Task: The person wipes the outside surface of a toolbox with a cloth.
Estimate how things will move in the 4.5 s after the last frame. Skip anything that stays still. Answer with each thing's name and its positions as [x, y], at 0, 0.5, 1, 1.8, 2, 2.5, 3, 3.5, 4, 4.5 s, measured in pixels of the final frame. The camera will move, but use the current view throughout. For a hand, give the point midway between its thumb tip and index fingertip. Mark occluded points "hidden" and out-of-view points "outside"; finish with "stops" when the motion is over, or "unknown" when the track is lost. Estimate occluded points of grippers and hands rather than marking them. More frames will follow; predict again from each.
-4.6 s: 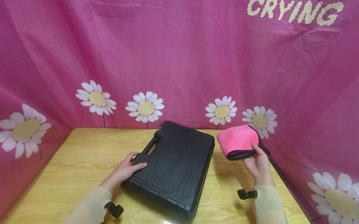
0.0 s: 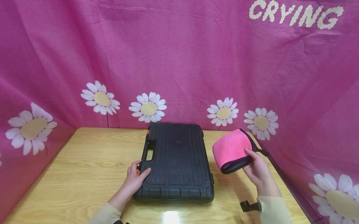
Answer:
pink cloth with black trim: [234, 159] [232, 177] [217, 190] [203, 190] [198, 188] [178, 188] [165, 188] [154, 188] [150, 189] [149, 192]

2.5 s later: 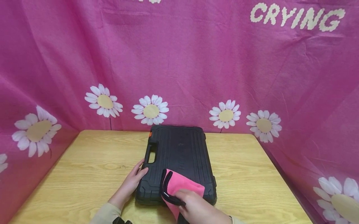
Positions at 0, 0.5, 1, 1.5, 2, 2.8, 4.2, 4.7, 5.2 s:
pink cloth with black trim: [180, 190] [167, 190] [156, 190] [152, 191] [151, 194] [173, 178] [235, 140] stops
right hand: [178, 202] [165, 201] [157, 201] [152, 201] [154, 205] [188, 173] [244, 134] stops

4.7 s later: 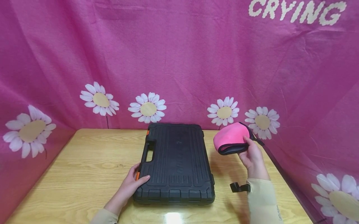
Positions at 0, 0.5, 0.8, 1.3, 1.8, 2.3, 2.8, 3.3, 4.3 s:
black plastic toolbox: [176, 162] [176, 162] [178, 164] [181, 169] stops
left hand: [149, 166] [149, 166] [150, 166] [152, 162] [153, 159] [148, 162] [146, 168] [146, 165] [145, 154]

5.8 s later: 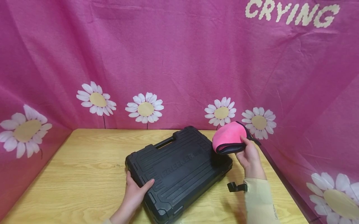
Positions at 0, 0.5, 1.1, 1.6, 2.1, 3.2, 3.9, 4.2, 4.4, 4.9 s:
black plastic toolbox: [178, 168] [178, 167] [174, 164] [173, 164] [173, 165] [174, 173] stops
left hand: [144, 172] [142, 163] [139, 152] [140, 151] [140, 151] [140, 157] stops

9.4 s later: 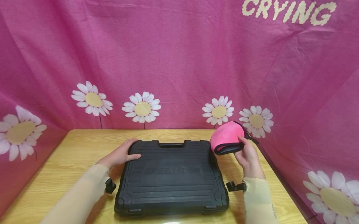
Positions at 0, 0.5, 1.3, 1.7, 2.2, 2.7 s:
black plastic toolbox: [172, 175] [172, 180] [171, 185] stops
left hand: [144, 145] [143, 149] [142, 153] [142, 154] [144, 155] [164, 146]

